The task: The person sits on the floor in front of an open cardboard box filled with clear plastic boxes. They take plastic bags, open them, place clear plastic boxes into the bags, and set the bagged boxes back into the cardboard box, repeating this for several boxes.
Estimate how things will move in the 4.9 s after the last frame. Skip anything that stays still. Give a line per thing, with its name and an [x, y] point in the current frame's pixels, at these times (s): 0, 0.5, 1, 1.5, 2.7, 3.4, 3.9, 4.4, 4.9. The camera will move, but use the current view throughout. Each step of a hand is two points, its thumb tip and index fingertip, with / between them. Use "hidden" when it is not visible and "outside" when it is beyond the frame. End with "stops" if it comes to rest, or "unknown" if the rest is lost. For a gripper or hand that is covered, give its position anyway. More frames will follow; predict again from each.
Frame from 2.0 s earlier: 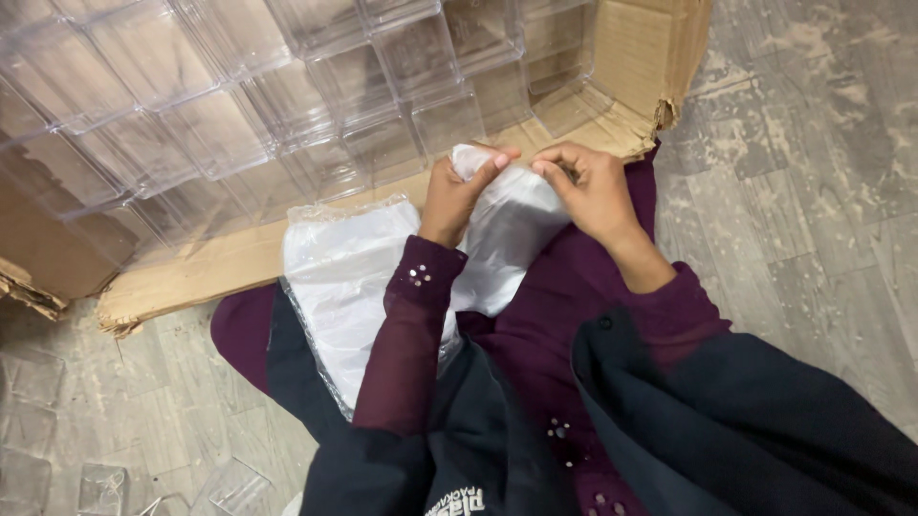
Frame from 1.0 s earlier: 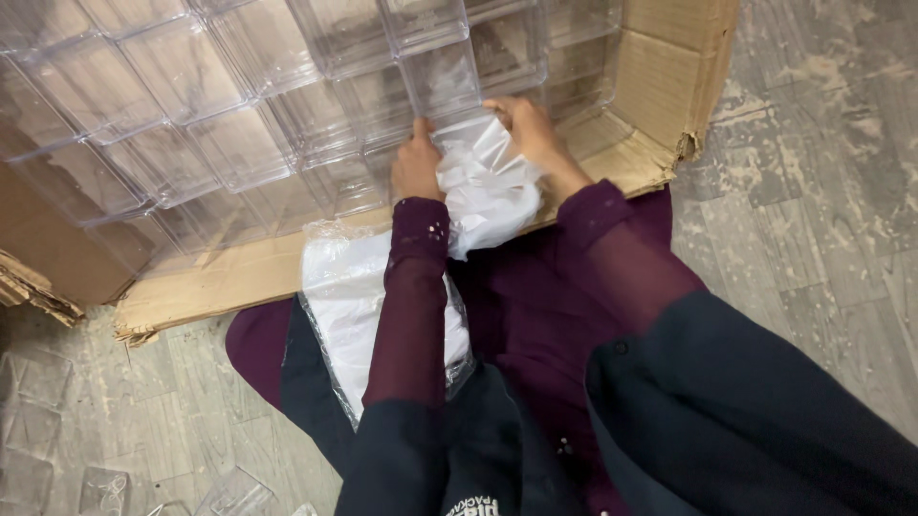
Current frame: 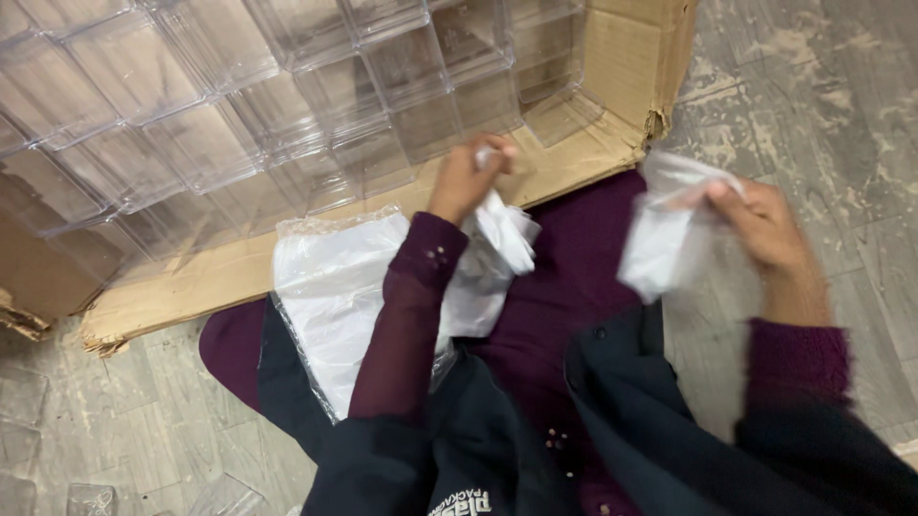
bunch of white plastic bags: [488, 261] [499, 205] [432, 273] [460, 279] [480, 285] [486, 293] [522, 287] [495, 284] [504, 247]
clear plastic box: [485, 103] [485, 106] [432, 129] [494, 200] [534, 185] [539, 173] [567, 186] [570, 202] [581, 244]
clear plastic lid: [562, 118] [562, 118] [548, 127] [548, 180] [560, 181] [559, 177] [587, 185] [582, 206] [581, 241]
left hand: [509, 150]/[510, 142] [479, 111]/[467, 72] [437, 180]/[407, 162] [503, 232]/[466, 137] [524, 231]/[530, 163] [542, 230]/[539, 158] [566, 216]/[564, 156] [547, 205]/[557, 163] [488, 140]/[510, 147]
right hand: [701, 199]/[678, 206] [829, 24]/[833, 12] [523, 162]/[542, 143] [591, 169]/[581, 155] [533, 242]/[578, 124] [527, 228]/[585, 123] [541, 229]/[627, 130] [544, 239]/[580, 152] [574, 223]/[607, 176]

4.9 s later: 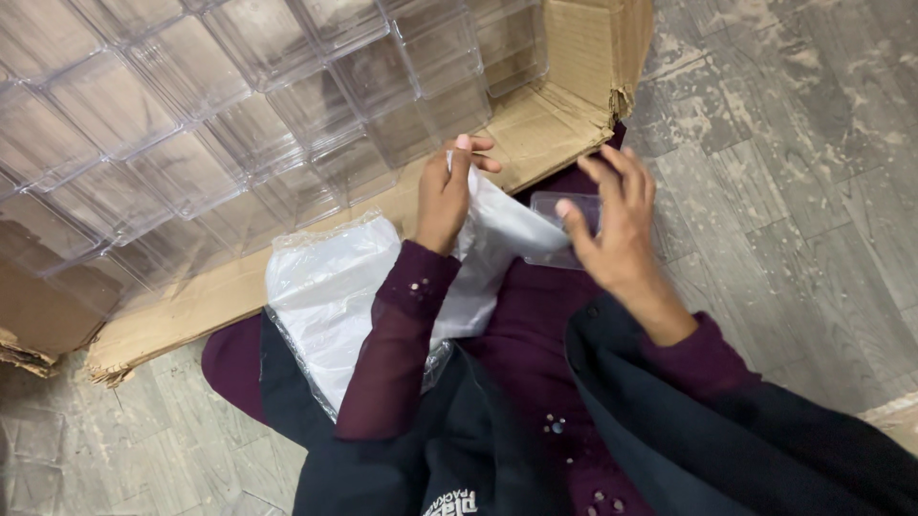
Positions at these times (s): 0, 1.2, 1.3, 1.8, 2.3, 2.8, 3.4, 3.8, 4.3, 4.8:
bunch of white plastic bags: [491, 241] [508, 255] [504, 256] [488, 286] [499, 290] [469, 271] [462, 251] [453, 259] [457, 263] [410, 272]
clear plastic box: [562, 229] hidden hidden [536, 223] [555, 239] [534, 205] [670, 223] hidden hidden hidden
thin translucent plastic bag: hidden [540, 236] [533, 234] [522, 268] [570, 272] [539, 215] [673, 217] hidden hidden hidden
clear plastic box: hidden hidden hidden hidden hidden hidden hidden hidden [480, 146] [371, 174]
left hand: [462, 138]/[486, 144] [511, 181]/[520, 176] [510, 187]/[515, 175] [482, 200]/[491, 222] [513, 208]/[507, 205] [481, 159]/[481, 170] [451, 150]/[464, 160] [433, 157]/[450, 167] [420, 138]/[456, 162] [299, 171]/[350, 154]
right hand: [555, 210]/[581, 161] [531, 201]/[527, 192] [535, 198]/[533, 189] [554, 215]/[547, 231] [604, 207]/[580, 186] [559, 169]/[558, 151] [684, 169]/[706, 175] [582, 54]/[576, 42] [517, 147]/[511, 140] [456, 117]/[477, 114]

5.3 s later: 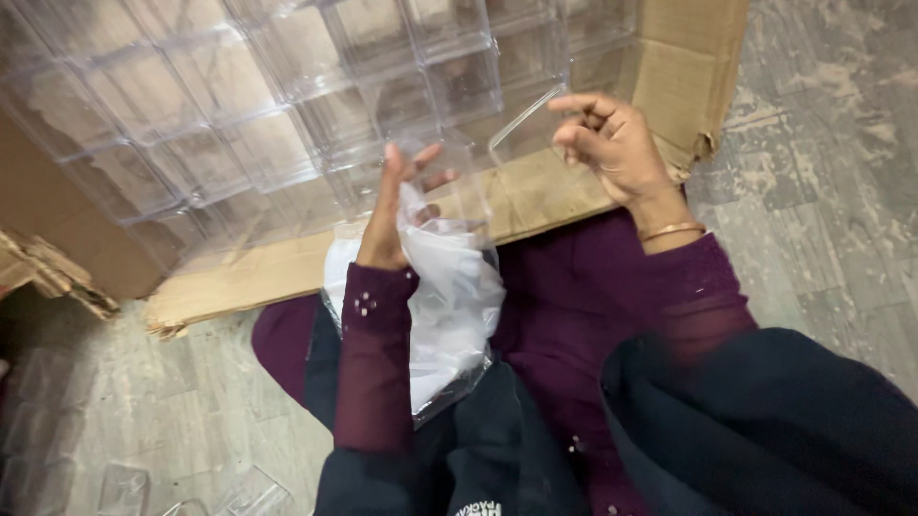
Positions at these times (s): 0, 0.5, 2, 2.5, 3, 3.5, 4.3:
bunch of white plastic bags: [453, 287] [486, 273] [437, 276] [436, 273] [470, 269] [485, 274] [494, 272]
clear plastic box: [448, 189] [508, 180] [541, 130] stops
clear plastic lid: [531, 129] [544, 176] [531, 127] hidden hidden hidden hidden
clear plastic box: hidden hidden [428, 167] [427, 171] [472, 147] [517, 160] [522, 161]
clear plastic lid: hidden hidden hidden [454, 128] [508, 153] [548, 158] [548, 159]
left hand: [387, 152]/[441, 150] [466, 137]/[508, 152] [401, 150]/[422, 147] [370, 139]/[415, 133] [427, 123]/[476, 128] [475, 130]/[508, 138] [498, 128]/[521, 136]
right hand: [556, 135]/[549, 109] [536, 231]/[551, 107] [549, 36]/[554, 31] [454, 139]/[451, 115] [531, 184]/[533, 143] [536, 225]/[555, 92] [535, 228]/[553, 98]

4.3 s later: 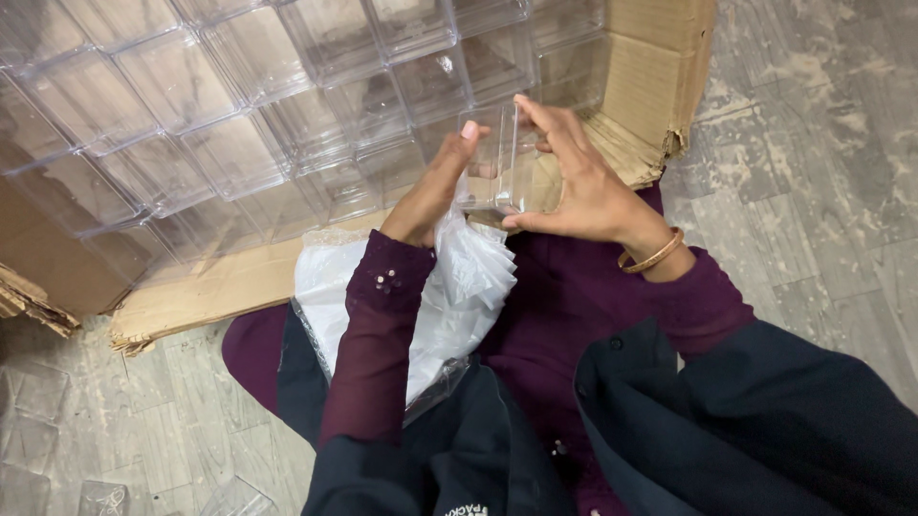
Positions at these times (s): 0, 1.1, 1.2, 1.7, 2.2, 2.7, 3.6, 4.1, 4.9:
bunch of white plastic bags: [468, 272] [472, 272] [473, 274] [490, 222] [508, 223] [489, 253] [516, 275] [519, 236] [532, 234]
clear plastic box: [491, 161] [501, 169] [500, 169] [540, 137] [535, 126] [535, 126] [612, 230] [688, 235] hidden
thin translucent plastic bag: hidden hidden hidden hidden [521, 184] [550, 193] [622, 266] [690, 231] hidden
left hand: [464, 128]/[491, 134] [512, 171]/[488, 144] [509, 162]/[484, 145] [461, 129]/[484, 133] [497, 144]/[493, 144] [490, 145]/[480, 156] [572, 167]/[562, 180] [527, 150]/[535, 155] [530, 159]/[523, 158]
right hand: [506, 228]/[517, 97] [512, 225]/[520, 106] [512, 224]/[524, 107] [512, 135]/[552, 65] [524, 152]/[522, 147] [597, 120]/[592, 122] [623, 225]/[582, 203] [724, 193]/[727, 206] [562, 168]/[557, 162]

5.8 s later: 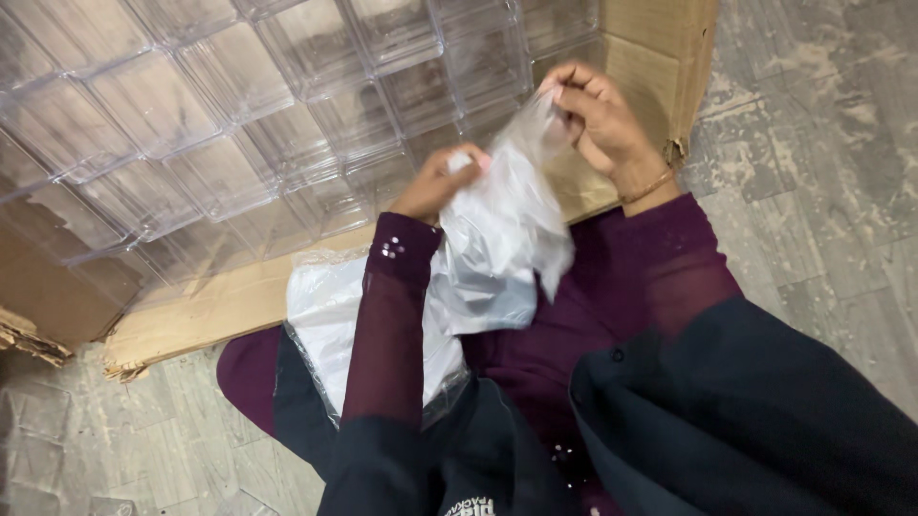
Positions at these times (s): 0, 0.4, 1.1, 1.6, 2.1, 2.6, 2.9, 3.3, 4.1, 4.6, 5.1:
bunch of white plastic bags: [488, 258] [493, 247] [523, 297] [540, 245] [553, 170] [560, 163] [550, 177] [481, 250] [389, 287] [416, 273] [402, 275]
clear plastic box: [495, 126] [483, 139] [617, 248] [722, 158] hidden hidden hidden hidden hidden hidden hidden
thin translucent plastic bag: [525, 186] [478, 117] [636, 268] [732, 159] hidden hidden hidden hidden hidden hidden hidden
clear plastic box: hidden hidden hidden hidden hidden hidden hidden [493, 128] [515, 205] stops
clear plastic box: hidden hidden hidden hidden hidden hidden hidden hidden hidden [497, 86] [486, 146]
left hand: [477, 159]/[481, 161] [456, 133]/[440, 126] [574, 183]/[561, 190] [539, 153]/[548, 157] [471, 75]/[483, 72] [477, 60]/[483, 57] [476, 65]/[489, 64] [463, 156]/[465, 155] [371, 209]/[370, 177] [369, 184]/[374, 157] [369, 206]/[358, 161]
right hand: [553, 96]/[549, 89] [524, 103]/[519, 92] [619, 238]/[594, 227] [780, 155]/[775, 158] [607, 111]/[623, 65] [562, 34]/outside [513, 50]/outside [517, 162]/[524, 105] [480, 10]/outside [518, 122]/[515, 54] [446, 75]/[432, 31]

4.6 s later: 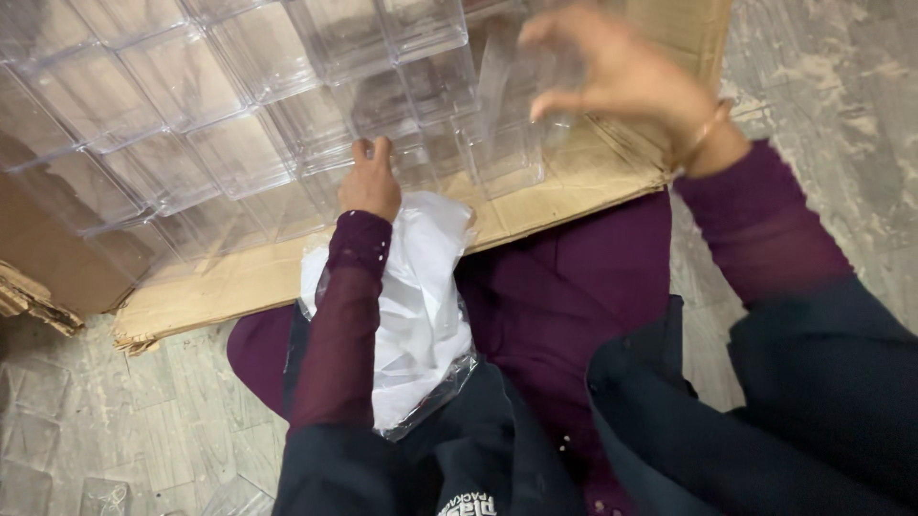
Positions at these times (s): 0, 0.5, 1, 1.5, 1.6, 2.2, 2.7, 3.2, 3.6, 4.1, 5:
bunch of white plastic bags: [423, 265] [409, 266] [395, 255] [465, 264] [444, 263] [290, 336] [438, 306] [486, 317] [503, 327] [555, 332] [590, 300]
clear plastic box: [519, 79] [507, 137] stops
clear plastic box: [394, 161] [389, 169] [385, 127] [443, 158] [388, 128] [233, 259] [426, 186] [508, 208] [539, 217] [618, 247] [633, 251]
clear plastic lid: hidden hidden [690, 167] [556, 121] [448, 125] [463, 162] [477, 196] [550, 218] [574, 222] [634, 248] [641, 240]
left hand: [381, 175]/[388, 149] [380, 197]/[373, 152] [383, 173]/[355, 129] [445, 178]/[432, 132] [358, 179]/[375, 125] [152, 281]/[271, 219] [375, 205]/[434, 193] [485, 217]/[524, 209] [517, 239]/[526, 239] [579, 281]/[578, 224] [602, 221]/[591, 231]
right hand: [535, 117]/[534, 52] [465, 70]/[454, 27] [712, 174]/[701, 167] [568, 151]/[568, 149] [457, 180]/[447, 168] [395, 138]/[353, 83] [473, 257]/[482, 122] [540, 284]/[556, 150] [568, 289]/[607, 159] [604, 267]/[667, 203] [637, 245]/[669, 212]

